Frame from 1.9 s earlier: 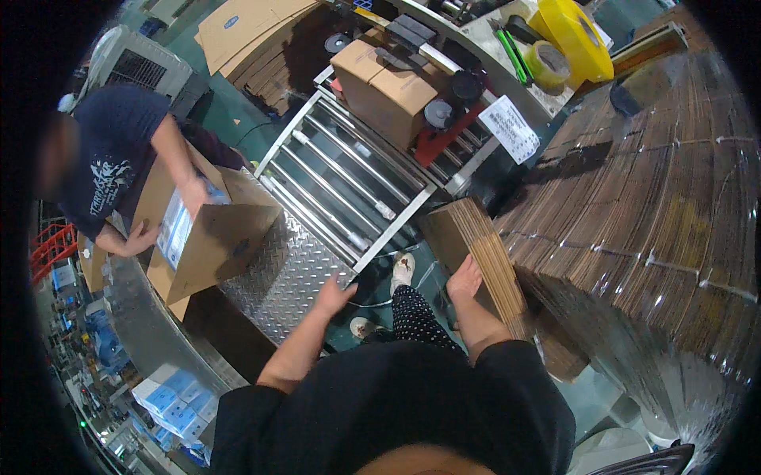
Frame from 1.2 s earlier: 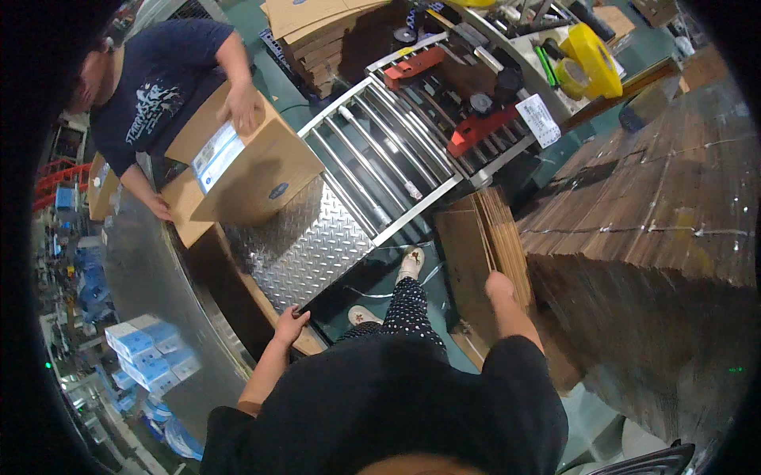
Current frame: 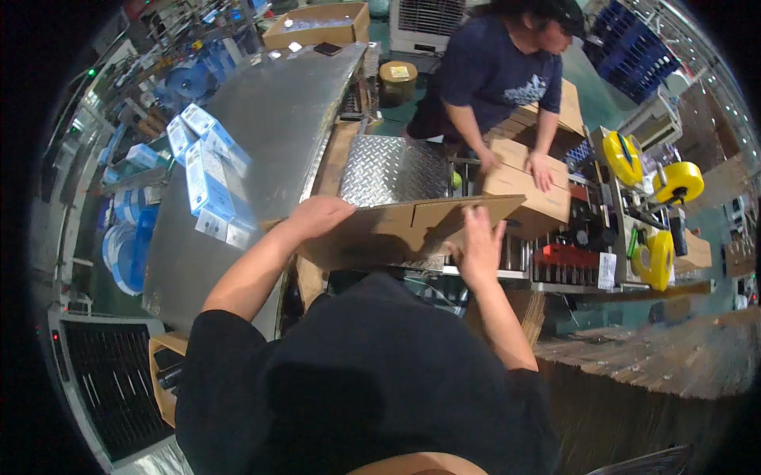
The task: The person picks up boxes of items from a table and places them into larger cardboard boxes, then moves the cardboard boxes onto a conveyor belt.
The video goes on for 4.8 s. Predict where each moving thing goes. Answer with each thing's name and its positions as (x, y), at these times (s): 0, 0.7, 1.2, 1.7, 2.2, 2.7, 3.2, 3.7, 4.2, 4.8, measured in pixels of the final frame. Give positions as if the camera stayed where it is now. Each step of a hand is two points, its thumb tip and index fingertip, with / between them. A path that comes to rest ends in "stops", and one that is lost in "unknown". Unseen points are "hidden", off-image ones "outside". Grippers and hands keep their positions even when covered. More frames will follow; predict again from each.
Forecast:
brown cardboard carton: (398, 232) (388, 219) (423, 231) (369, 220) (421, 195) (372, 213) (341, 207) (341, 196) stops
three blue and white packs: (214, 188) (214, 188) (214, 188) (214, 188) (214, 188) (214, 188) (215, 185) (239, 168) (226, 207) (232, 223)
left hand: (353, 213)/(341, 215) (307, 213)/(292, 221) (396, 264)/(395, 237) (319, 196)/(309, 189) (333, 185)/(341, 196) (307, 191)/(297, 187) (203, 196)/(202, 190) (181, 151)/(173, 150) (222, 228)/(216, 221) (207, 257)/(212, 246)
right hand: (458, 245)/(470, 215) (450, 243)/(460, 238) (469, 191)/(472, 175) (441, 240)/(457, 241) (462, 221)/(459, 194) (385, 281)/(380, 266) (293, 195)/(285, 178) (245, 184)/(246, 162) (248, 230)/(238, 207) (259, 216)/(261, 202)

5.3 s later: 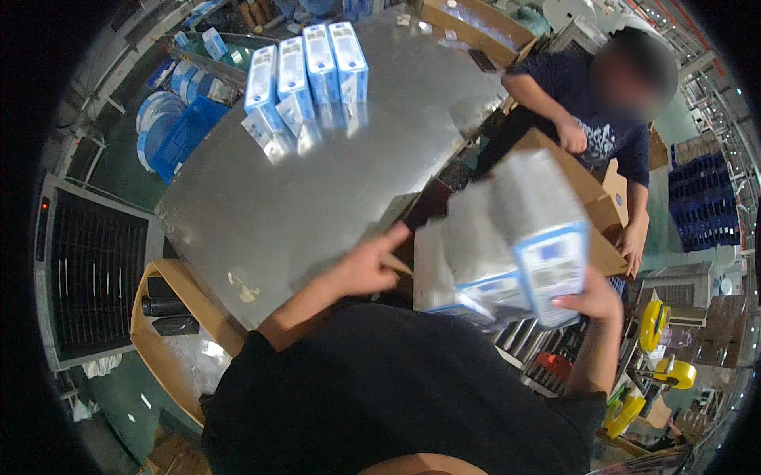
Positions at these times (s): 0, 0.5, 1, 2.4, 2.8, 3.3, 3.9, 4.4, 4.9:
brown cardboard carton: (419, 264) (463, 240) stops
three blue and white packs: (505, 247) (464, 249) (449, 259) (420, 263) (420, 263) (420, 263) (420, 263) hidden hidden
three blue and white packs: (279, 81) (279, 81) (279, 81) (279, 81) (279, 81) (279, 81) (271, 108) (280, 134) (297, 229)
small clear plastic bag: hidden hidden hidden (208, 347) (332, 264) hidden hidden hidden hidden
left hand: (389, 277)/(399, 244) (203, 291)/(195, 289) (233, 363)/(231, 372) (202, 343)/(206, 342) (314, 264)/(320, 265) (208, 379)/(209, 386) (235, 117)/(230, 99) (258, 136)/(251, 105) (265, 237)/(272, 233)
right hand: (546, 300)/(548, 250) (450, 276)/(461, 243) (483, 267)/(482, 247) (417, 285)/(419, 276) (335, 253)/(337, 257) (449, 273)/(455, 267) (305, 119)/(306, 114) (305, 153)/(317, 143) (334, 222)/(335, 230)

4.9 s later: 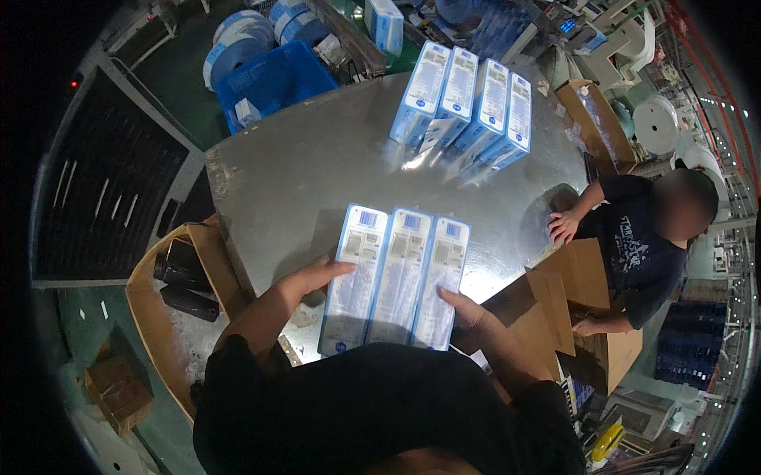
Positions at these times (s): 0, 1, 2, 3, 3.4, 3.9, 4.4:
brown cardboard carton: (517, 327) (500, 340) (467, 352) (543, 410) (547, 413) hidden hidden
brown cardboard carton: hidden hidden hidden hidden (453, 448) (440, 443) outside
three blue and white packs: (395, 280) (482, 342) hidden hidden hidden hidden hidden
left hand: (353, 269)/(353, 259) (470, 363)/(465, 347) (449, 349)/(457, 324) (535, 428)/(557, 407) (475, 397)/(488, 379) (457, 367)/(459, 349) (455, 381)/(457, 369)
right hand: (437, 293)/(423, 290) (486, 395)/(505, 358) (476, 390)/(494, 379) (512, 435)/(521, 441) (439, 452)/(449, 459) (433, 455)/(430, 452) outside

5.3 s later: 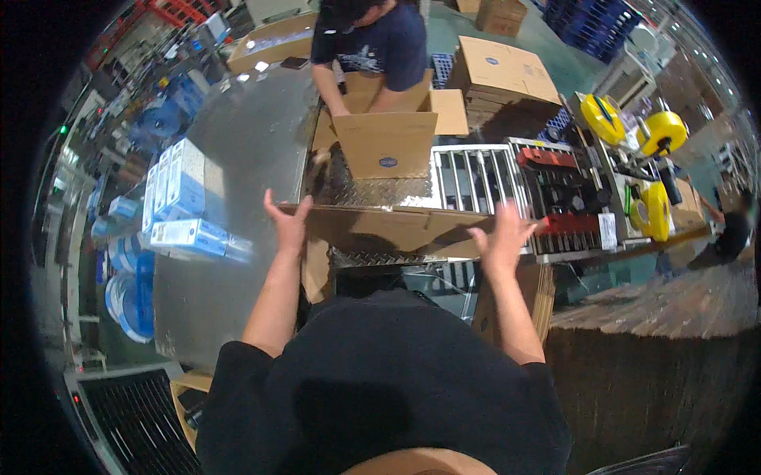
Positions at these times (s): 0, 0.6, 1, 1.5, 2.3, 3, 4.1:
brown cardboard carton: (392, 232) (419, 206) (421, 209) (362, 205) (378, 209) (391, 224) (413, 232)
three blue and white packs: (193, 237) (193, 237) (193, 237) (193, 237) (193, 237) (183, 224) (215, 189)
left hand: (308, 200)/(269, 192) (357, 257)/(346, 216) (408, 245)/(409, 203) (304, 192)/(294, 198) (313, 215)/(304, 217) (213, 230)/(203, 222) (211, 191)/(197, 184)
right hand: (476, 232)/(500, 202) (445, 246)/(458, 240) (472, 172)/(478, 155) (442, 232)/(451, 235) (406, 248)/(403, 247) (362, 232)/(360, 227) (266, 191)/(279, 176)

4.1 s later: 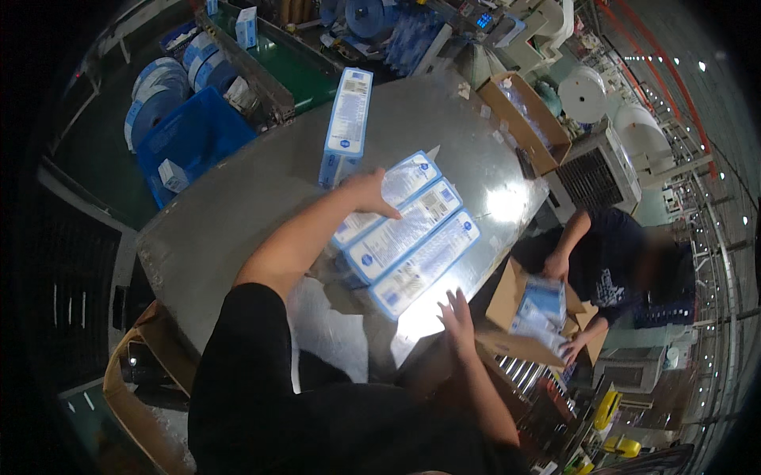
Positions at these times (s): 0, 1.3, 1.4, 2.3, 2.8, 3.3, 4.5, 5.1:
brown cardboard carton: (458, 386) (458, 386) (458, 386) (458, 386) (458, 386) (458, 386) (476, 360) (476, 365)
three blue and white packs: (404, 232) (570, 378) (573, 386) (463, 368) (458, 376) stops
three blue and white packs: (346, 125) (346, 125) (346, 125) (346, 125) (346, 125) (346, 125) (359, 142) (394, 273)
left hand: (394, 220)/(378, 174) (468, 413)/(475, 379) (472, 421)/(479, 385) (229, 427)/(224, 429) (182, 438)/(180, 439) (399, 368)/(401, 361) (324, 144)/(312, 119) (359, 296)/(345, 255)
right hand: (445, 306)/(455, 291) (569, 417)/(577, 382) (574, 421)/(582, 381) (451, 338)/(421, 336) (449, 356)/(429, 358) (417, 370)/(412, 370) (438, 333)/(440, 327) (433, 315)/(440, 292)

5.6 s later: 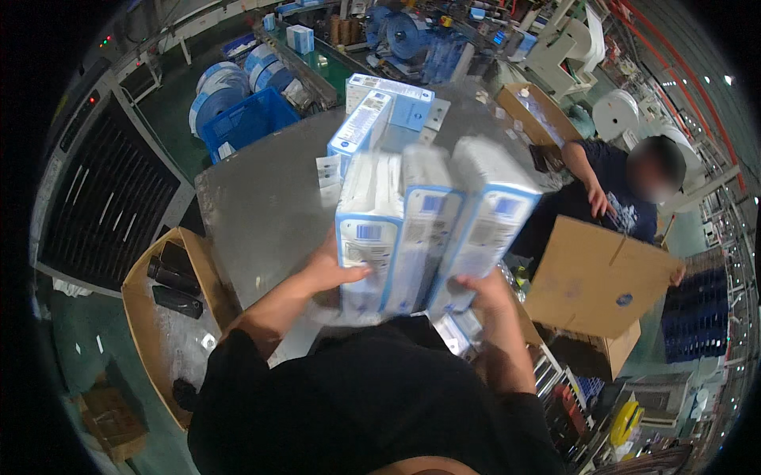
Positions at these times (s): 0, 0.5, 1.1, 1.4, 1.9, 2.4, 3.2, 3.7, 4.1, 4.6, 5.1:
brown cardboard carton: (482, 332) (465, 339) (455, 336) (449, 336) (475, 359) (537, 400) (553, 410) hidden hidden hidden hidden
brown cardboard carton: hidden hidden hidden hidden hidden hidden (453, 458) (439, 456) outside (491, 443) (497, 390)
three blue and white packs: (426, 232) (465, 344) (464, 333) (464, 333) hidden hidden hidden hidden hidden hidden hidden
left hand: (365, 274)/(367, 235) (415, 343)/(410, 333) (419, 354)/(441, 326) (436, 322)/(452, 294) (453, 381)/(466, 344) (524, 415)/(543, 385) (475, 387)/(477, 373) (434, 358)/(434, 344) (444, 374)/(449, 365) (490, 307)/(483, 292) (469, 288)/(462, 257)
right hand: (458, 281)/(461, 255) (516, 346)/(527, 328) (486, 360)/(486, 356) (500, 340)/(516, 328) (486, 380)/(505, 370) (550, 413)/(563, 411) (442, 470)/(443, 471) (431, 471)/(428, 469) outside outside (531, 430)/(564, 453)

